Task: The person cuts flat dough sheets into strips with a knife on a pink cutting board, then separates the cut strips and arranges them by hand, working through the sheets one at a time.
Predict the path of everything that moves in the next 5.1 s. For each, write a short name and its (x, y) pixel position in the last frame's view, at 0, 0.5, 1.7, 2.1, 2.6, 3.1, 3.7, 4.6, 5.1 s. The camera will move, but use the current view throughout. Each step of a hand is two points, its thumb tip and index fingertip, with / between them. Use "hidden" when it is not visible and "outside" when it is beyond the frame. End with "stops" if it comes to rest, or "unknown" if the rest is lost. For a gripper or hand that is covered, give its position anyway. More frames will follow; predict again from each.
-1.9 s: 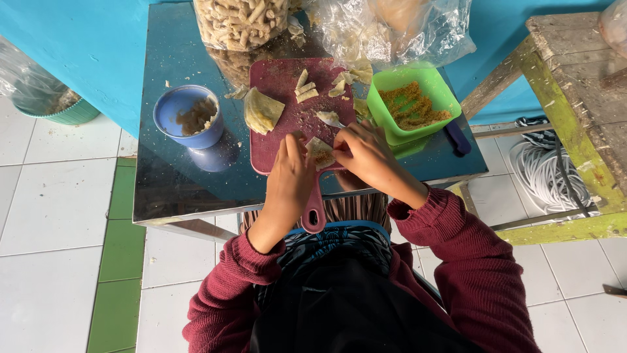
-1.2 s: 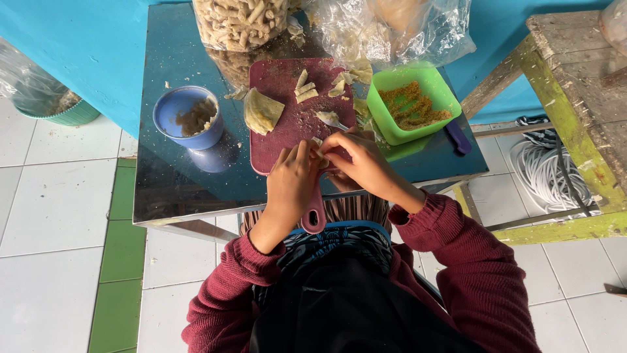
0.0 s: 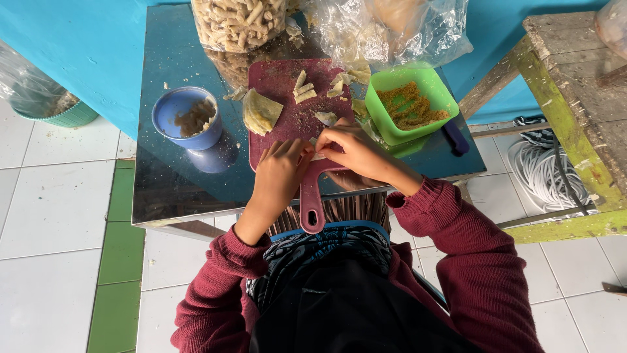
small filled dough wrapper roll: (315, 149) (313, 145) (308, 138) (306, 136) hidden hidden (337, 92) stops
thin pale dough wrapper: hidden hidden hidden (263, 105) (264, 104) (272, 108) (272, 120) (299, 137) (303, 141)
left hand: (313, 154)/(307, 150) (312, 163)/(308, 153) (300, 146)/(304, 136) (268, 130)/(265, 116) (270, 124)/(267, 117) (265, 108)/(258, 99) (270, 137)/(270, 131) (297, 140)/(301, 115) (302, 133)/(303, 127)
right hand: (323, 154)/(323, 150) (322, 165)/(321, 153) (320, 151)/(314, 137) (317, 148)/(308, 133) (321, 99)/(324, 97) (293, 100)/(289, 92) (288, 131)/(285, 127) (310, 122)/(301, 119) (312, 132)/(312, 120)

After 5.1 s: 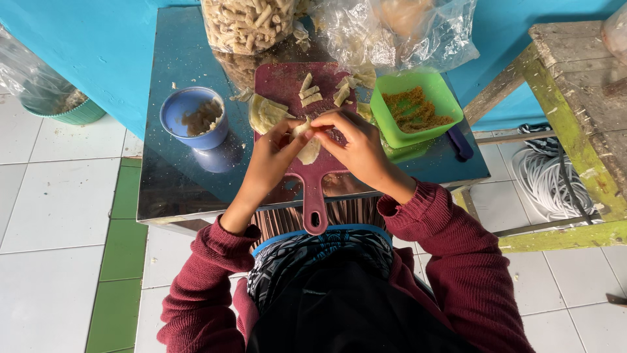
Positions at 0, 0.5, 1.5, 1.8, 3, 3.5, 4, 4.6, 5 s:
thin pale dough wrapper: (307, 143) (310, 148) (315, 160) (319, 155) stops
small metal spoon: (335, 122) (335, 122) (335, 122) (339, 126) (314, 140) (317, 134) (319, 127) (333, 117) (343, 125)
left hand: (306, 135)/(307, 130) (307, 138)/(307, 128) (313, 153)/(317, 145) (309, 157)/(313, 136) (316, 178)/(319, 158) (314, 179)/(317, 162) (315, 178)/(318, 160) (313, 178)/(316, 161) (296, 164)/(287, 158)
right hand: (317, 134)/(317, 122) (320, 134)/(315, 126) (333, 157)/(329, 149) (345, 138)/(346, 126) (332, 167)/(316, 143) (331, 151)/(319, 135) (340, 142)/(324, 130) (344, 133)/(338, 122) (353, 129)/(354, 128)

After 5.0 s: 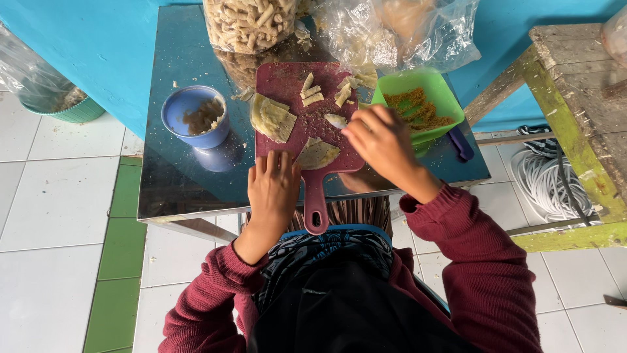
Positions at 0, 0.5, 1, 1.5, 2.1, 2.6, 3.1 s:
left hand: (296, 164)/(287, 158) (294, 160)/(288, 162) (292, 160)/(293, 155) (303, 158)/(298, 155) (324, 160)/(312, 152) (331, 162)/(309, 152) (315, 155)/(306, 142)
right hand: (353, 130)/(354, 128) (404, 131)/(414, 129) (401, 131)/(395, 123) (408, 120)/(404, 116) (369, 128)/(368, 123) (340, 154)/(335, 148) (343, 152)/(347, 146)

